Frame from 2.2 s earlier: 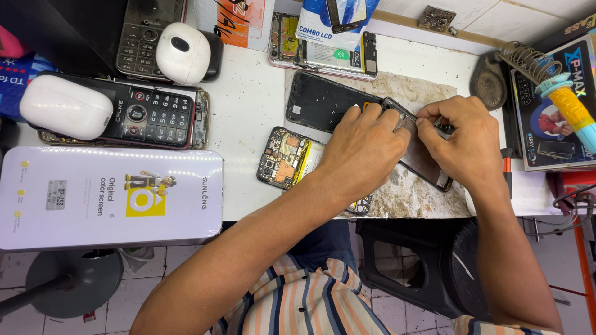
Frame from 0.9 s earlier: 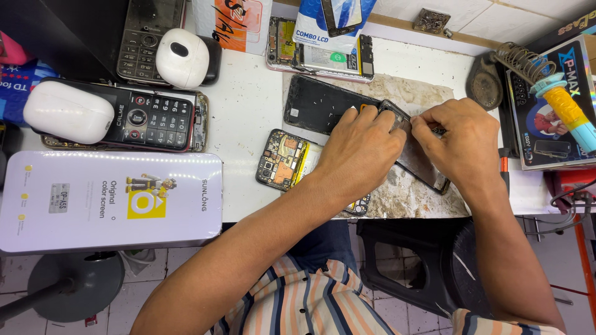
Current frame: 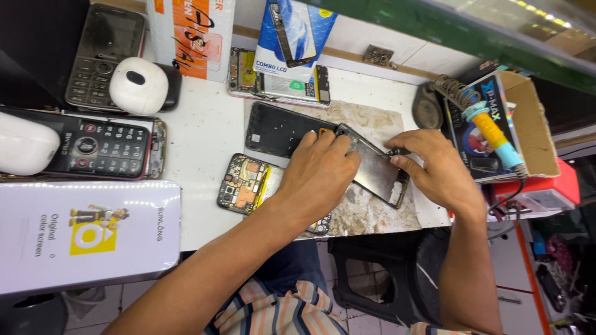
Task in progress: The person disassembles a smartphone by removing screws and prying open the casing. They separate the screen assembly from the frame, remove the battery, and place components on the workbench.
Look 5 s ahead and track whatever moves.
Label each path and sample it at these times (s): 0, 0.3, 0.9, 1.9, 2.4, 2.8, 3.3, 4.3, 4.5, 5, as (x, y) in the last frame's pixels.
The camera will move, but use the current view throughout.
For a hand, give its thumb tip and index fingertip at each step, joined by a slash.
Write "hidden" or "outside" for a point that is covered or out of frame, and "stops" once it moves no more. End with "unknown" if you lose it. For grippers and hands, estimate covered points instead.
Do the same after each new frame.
black phone mid-frame with metal plate: (372, 167) (372, 168) (371, 169) (382, 159) (382, 154) (380, 151) (381, 148) (387, 161) (386, 162) (389, 154)
silver precision screwdriver: (397, 152) (424, 138) (441, 138) stops
left hand: (339, 172)/(345, 168) (337, 176)/(345, 171) (340, 175)/(348, 171) (329, 168)/(351, 130) (326, 160)/(342, 137) (327, 161)/(341, 138) (329, 162)/(342, 136) (329, 160)/(338, 147) stops
right hand: (392, 157)/(390, 143) (403, 146)/(404, 135) (391, 154)/(396, 152) (408, 147)/(409, 148) (382, 169)/(384, 160) (374, 171)/(375, 163) (373, 171)/(371, 156) (415, 141)/(418, 132) (400, 152)/(404, 144) (405, 141)/(408, 135)

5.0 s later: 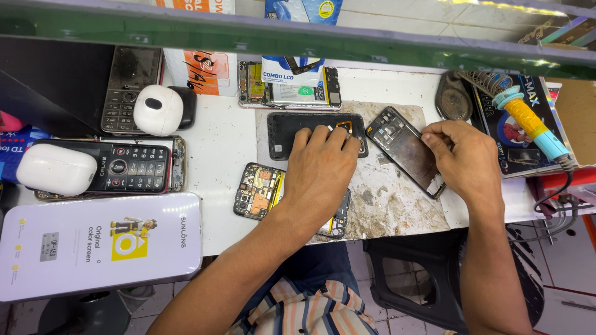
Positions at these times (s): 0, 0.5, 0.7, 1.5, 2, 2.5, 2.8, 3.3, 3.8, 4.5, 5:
black phone mid-frame with metal plate: (407, 152) (422, 135) stops
opened smartphone with exposed battery: (286, 198) (286, 198) (286, 198) (316, 187) (328, 178) (328, 173) (347, 173) (314, 162) (297, 168) (276, 171) (278, 161)
left hand: (338, 162)/(348, 149) (338, 163)/(351, 147) (340, 178)/(365, 150) (269, 179)/(281, 157) (279, 175)/(293, 146) (386, 189)/(285, 105) (416, 171)/(324, 77) (370, 196)/(338, 83) (349, 198)/(302, 104) (311, 172)/(262, 102) (313, 165)/(270, 91)
right hand: (425, 136)/(429, 129) (465, 135)/(466, 126) (478, 157)/(485, 153) (342, 224)/(339, 173) (359, 188)/(355, 161) (355, 194)/(365, 175) (500, 224)/(416, 165) outside/(439, 151) (533, 223)/(402, 163) (405, 207)/(351, 183) (411, 199)/(350, 173)

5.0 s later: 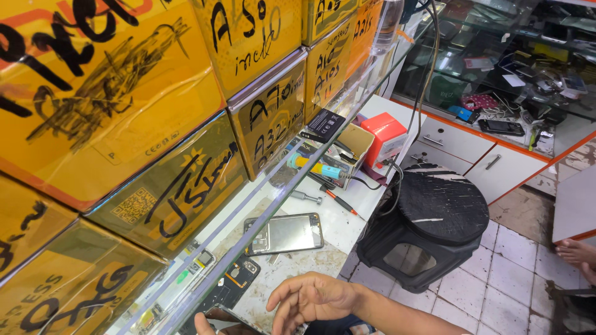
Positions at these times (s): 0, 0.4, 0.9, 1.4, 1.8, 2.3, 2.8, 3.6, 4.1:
opened smartphone with exposed battery: (235, 326) (244, 327) (261, 331) (270, 311) (267, 319) (246, 315) (245, 316) (256, 323) (262, 326)
left hand: (251, 318)/(180, 300) (264, 319)/(189, 298) (289, 322)/(211, 300) (294, 309)/(219, 289) (294, 317)/(218, 298) (275, 300)/(200, 281) (259, 308)/(185, 288) (288, 322)/(211, 294) (295, 326)/(216, 300)
right hand: (313, 289)/(272, 306) (309, 303)/(273, 305) (346, 296)/(311, 286) (305, 298)/(293, 297) (300, 305)/(284, 302) (290, 318)/(274, 311) (292, 319)/(274, 313) (318, 237)/(262, 269) (313, 233)/(271, 259)

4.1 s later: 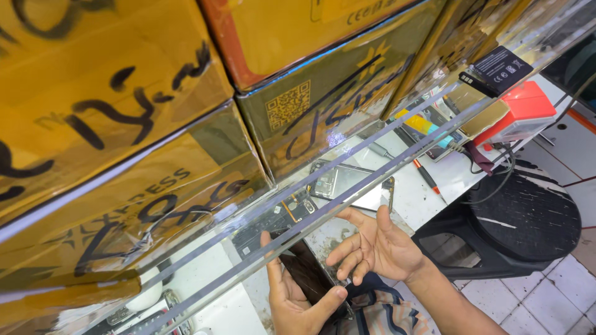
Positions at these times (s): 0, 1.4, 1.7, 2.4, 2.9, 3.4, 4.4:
opened smartphone with exposed battery: (307, 274) (289, 279) (304, 273) (319, 258) (310, 258) (297, 263) (297, 278)
silver precision screwdriver: (381, 152) (381, 152) (381, 152) (381, 152) (381, 152) (425, 165) (298, 249)
left hand: (341, 288)/(268, 231) (278, 272)/(242, 243) (228, 259)/(255, 248) (315, 295)/(291, 269) (283, 301)/(282, 270) (281, 293)/(274, 272) (314, 284)/(261, 255)
right hand: (387, 202)/(330, 211) (375, 224)/(321, 217) (325, 292)/(319, 269) (380, 232)/(380, 219) (427, 163)/(430, 157) (423, 168)/(432, 163) (311, 244)/(290, 244)

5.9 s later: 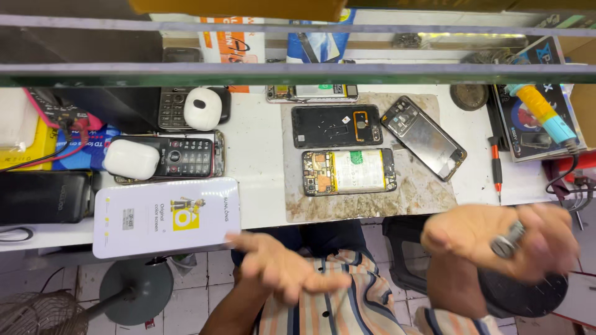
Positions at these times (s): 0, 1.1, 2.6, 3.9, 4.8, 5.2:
black phone mid-frame with metal plate: (424, 138) (428, 116) (426, 133) (428, 103) stops
opened smartphone with exposed battery: (348, 171) (356, 160) (354, 153) (354, 160) (362, 165) (368, 174)
silver precision screwdriver: (508, 240) (424, 150) (467, 163) (389, 153) (407, 174) (408, 209)
left hand: (348, 284)/(292, 282) (359, 196)/(331, 149) (406, 158)/(391, 156) (347, 185)/(339, 154) (346, 191)/(340, 150) (336, 187)/(344, 168)
right hand: (444, 225)/(532, 228) (426, 147)/(410, 130) (430, 166)/(453, 119) (395, 149)/(370, 138) (398, 163)/(389, 149) (403, 181)/(401, 173)

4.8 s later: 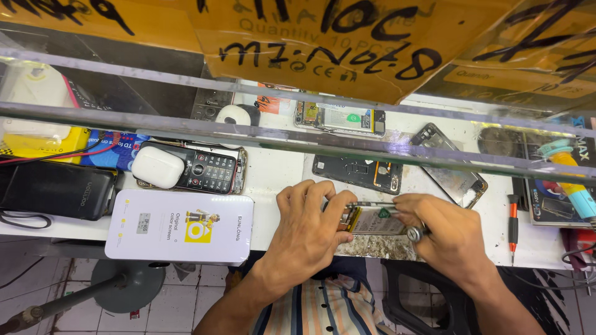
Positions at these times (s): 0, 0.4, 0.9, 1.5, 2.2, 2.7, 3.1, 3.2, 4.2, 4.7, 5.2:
opened smartphone with exposed battery: (372, 219) (376, 231) (382, 233) (378, 234) (379, 234) (384, 238) (377, 237) stops
silver precision screwdriver: (416, 233) (412, 271) (410, 273) (407, 278) (403, 279) (411, 285) (401, 282) (403, 282) (401, 284) stops
left hand: (351, 239)/(352, 200) (342, 233)/(354, 218) (353, 244)/(364, 229) (354, 235)/(363, 231) (356, 237)/(364, 232) (363, 244)/(370, 236) (356, 244)/(365, 236) (356, 244)/(363, 235) (358, 244)/(362, 240) (352, 250)/(361, 240) (354, 249)/(362, 238)
right hand: (408, 219)/(402, 205) (411, 239)/(410, 232) (413, 238)/(408, 233) (396, 252)/(389, 231) (393, 258)/(381, 232) (395, 252)/(388, 236) (389, 256)/(382, 236) (387, 254)/(381, 236) (388, 258)/(381, 238) (384, 258)/(380, 239) (382, 259)/(378, 239)

